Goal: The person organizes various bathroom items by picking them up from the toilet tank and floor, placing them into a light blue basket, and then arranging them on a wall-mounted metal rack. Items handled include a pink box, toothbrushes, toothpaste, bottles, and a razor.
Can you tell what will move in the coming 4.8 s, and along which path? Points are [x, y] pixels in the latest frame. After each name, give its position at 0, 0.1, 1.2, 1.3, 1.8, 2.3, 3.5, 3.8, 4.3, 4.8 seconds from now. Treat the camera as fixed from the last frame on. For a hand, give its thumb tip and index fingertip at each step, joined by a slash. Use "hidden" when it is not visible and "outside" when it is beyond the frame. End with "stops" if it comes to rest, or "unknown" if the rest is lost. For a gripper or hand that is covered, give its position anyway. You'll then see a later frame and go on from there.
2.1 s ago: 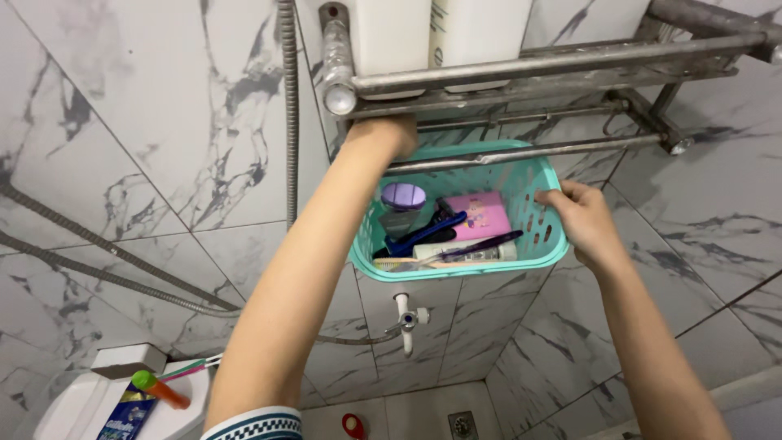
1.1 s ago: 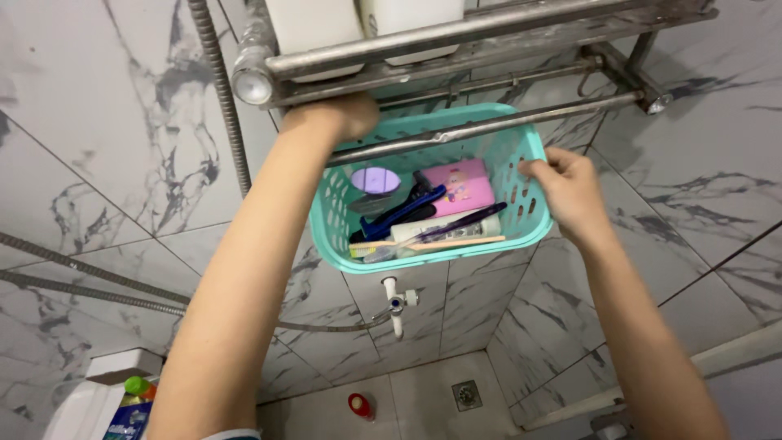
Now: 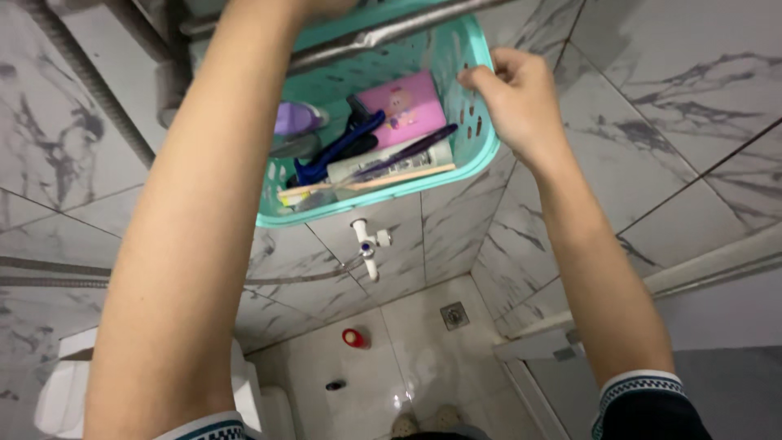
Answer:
teal plastic basket: [367, 116] [369, 112] [373, 119] [376, 117] [340, 126] [343, 135] [354, 135] [345, 131] stops
right hand: [470, 77]/[468, 82] [471, 74]/[469, 81] [466, 79]/[463, 82] [470, 77]/[467, 80] [364, 161]/[349, 118] [314, 160]/[272, 114] [306, 150]/[297, 103] [310, 122]/[319, 112] [313, 156]/[304, 98] [300, 137]/[316, 89]

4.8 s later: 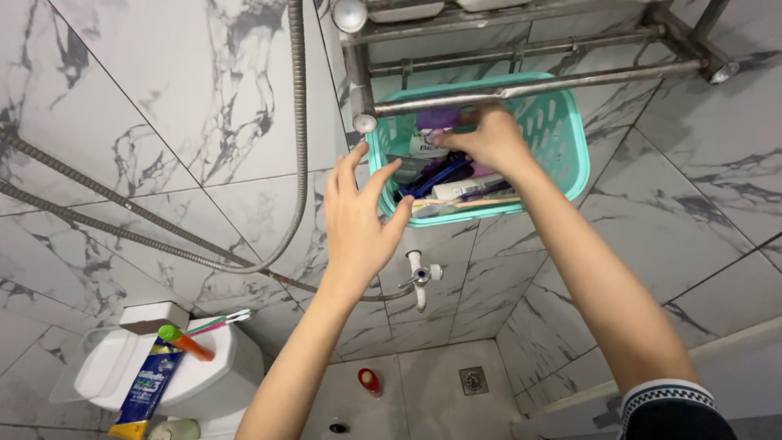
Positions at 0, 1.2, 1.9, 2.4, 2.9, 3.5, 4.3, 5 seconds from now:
white tube with purple cap: [433, 132] [427, 137] [432, 164] [417, 152] [434, 160] hidden hidden hidden
white toothpaste tube with red band: hidden hidden hidden hidden [183, 438] [183, 438] [183, 438] outside
left hand: [409, 203]/[397, 165] [391, 214]/[378, 182] [392, 213]/[379, 181] [394, 191]/[390, 166] [406, 189]/[400, 181] [312, 354]/[307, 343] outside outside
right hand: [435, 143]/[453, 108] [449, 150]/[451, 120] [451, 192]/[436, 150] [439, 158]/[426, 132] [464, 171]/[428, 142] [449, 271]/[458, 274] outside outside

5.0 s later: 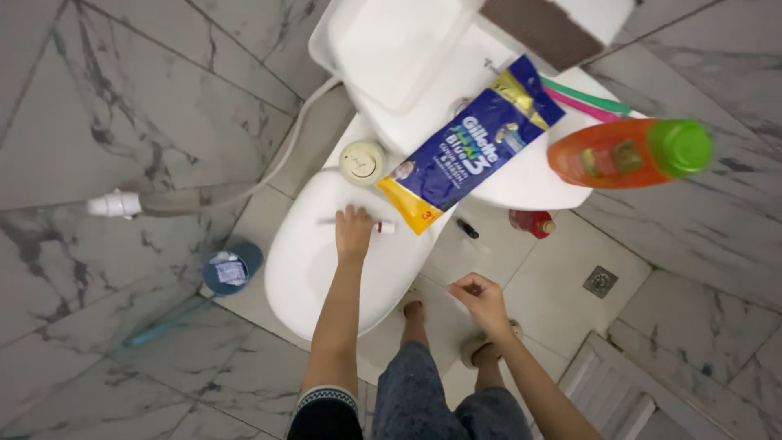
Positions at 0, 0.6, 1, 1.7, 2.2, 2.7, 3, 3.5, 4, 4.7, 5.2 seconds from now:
white toothpaste tube with red band: [370, 226] [549, 333] outside hidden hidden outside outside outside outside outside outside
left hand: [363, 221]/[364, 221] [489, 306]/[490, 294] outside outside outside outside unknown
right hand: [452, 289]/[453, 289] [497, 311]/[501, 294] outside unknown

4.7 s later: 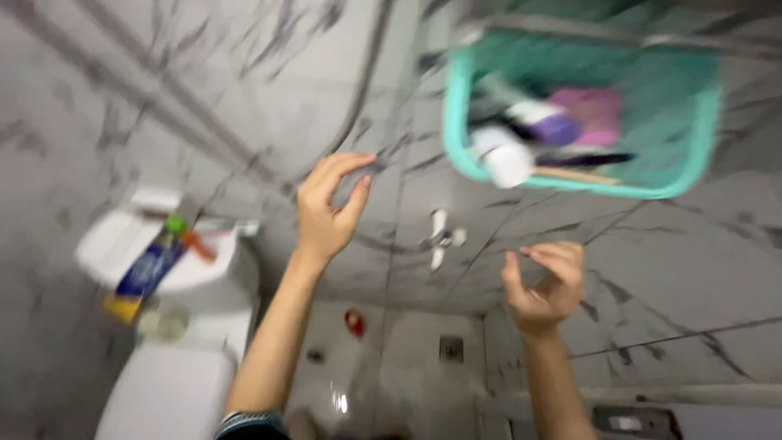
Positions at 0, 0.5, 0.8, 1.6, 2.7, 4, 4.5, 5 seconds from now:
orange bottle with green cap: [192, 240] [192, 240] [192, 240] [207, 282] [214, 268] stops
pink and white toothbrush: [196, 254] [196, 254] [196, 254] [196, 254] [247, 267] [503, 281] outside outside
green and white toothbrush: [196, 250] [196, 250] [196, 250] [196, 250] [266, 272] [554, 322] outside [684, 150]
left hand: [362, 181]/[365, 163] [268, 339]/[265, 326] [256, 334]/[246, 320] [284, 309]/[248, 293] [248, 323]/[215, 308] [463, 295]/[468, 294] [610, 170]/[614, 157] [611, 150]/[612, 137]
right hand: [501, 249]/[534, 247] [344, 323]/[347, 311] [311, 296]/[315, 292] [304, 290]/[299, 284] [316, 293]/[319, 289] [533, 324]/[539, 302] [741, 160]/[756, 134] [622, 147]/[618, 133]

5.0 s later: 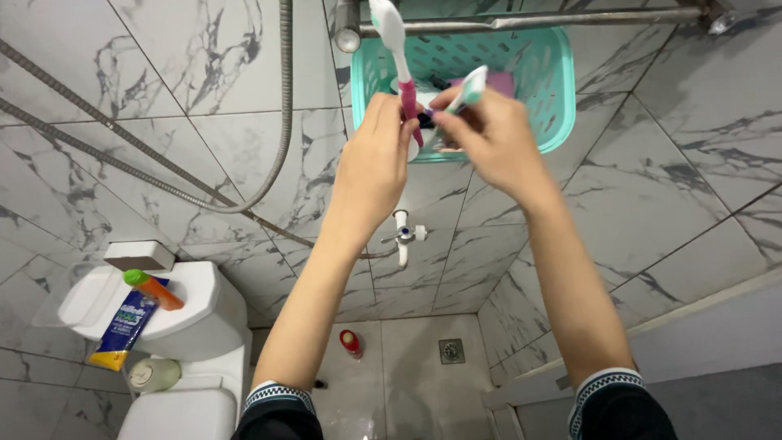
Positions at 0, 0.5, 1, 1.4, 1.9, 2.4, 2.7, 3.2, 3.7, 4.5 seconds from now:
white toothpaste tube with red band: [406, 138] [406, 138] [408, 140] [410, 142] [406, 117] [400, 83] [397, 85] [394, 112] [550, 269] [550, 269]
pink and white toothbrush: [406, 88] [401, 106] [442, 133] [487, 145] [400, 128] [386, 129] [390, 142] [394, 157] stops
green and white toothbrush: [447, 112] [434, 138] [467, 148] stops
left hand: [412, 122]/[411, 111] [410, 127]/[408, 115] [428, 147]/[435, 127] [408, 159]/[418, 135] [399, 110]/[407, 83] [401, 96]/[404, 69] [404, 98]/[404, 70] [402, 119]/[405, 95] [369, 135]/[371, 119] [297, 407]/[299, 398]
right hand: [437, 118]/[433, 105] [428, 167]/[422, 124] [425, 142]/[427, 98] [477, 145]/[495, 90] [401, 129]/[392, 103] [389, 132]/[394, 116] [398, 139]/[395, 132] [403, 167]/[410, 121] [452, 215]/[471, 208] [371, 367]/[371, 361]

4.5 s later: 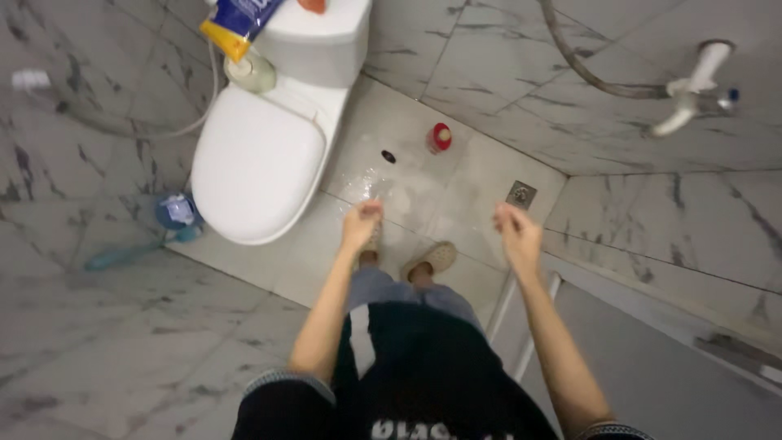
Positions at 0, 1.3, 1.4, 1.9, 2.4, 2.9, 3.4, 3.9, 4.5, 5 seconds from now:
red bottle with gold cap: [439, 138] [428, 193] [432, 194] [445, 187] [481, 207] [654, 286] hidden hidden hidden hidden
small black bottle: [389, 156] [374, 213] [376, 216] [372, 208] [365, 219] [464, 230] [734, 301] outside hidden hidden
left hand: [377, 214]/[379, 206] [369, 222]/[375, 211] [369, 223]/[377, 213] [371, 216]/[368, 205] [366, 221]/[354, 209] [467, 233]/[461, 213] [770, 314]/[768, 286] outside unknown
right hand: [496, 211]/[495, 206] [416, 199]/[436, 191] [418, 198]/[437, 192] [436, 189]/[451, 185] [479, 212]/[497, 208] [637, 296]/[673, 287] unknown

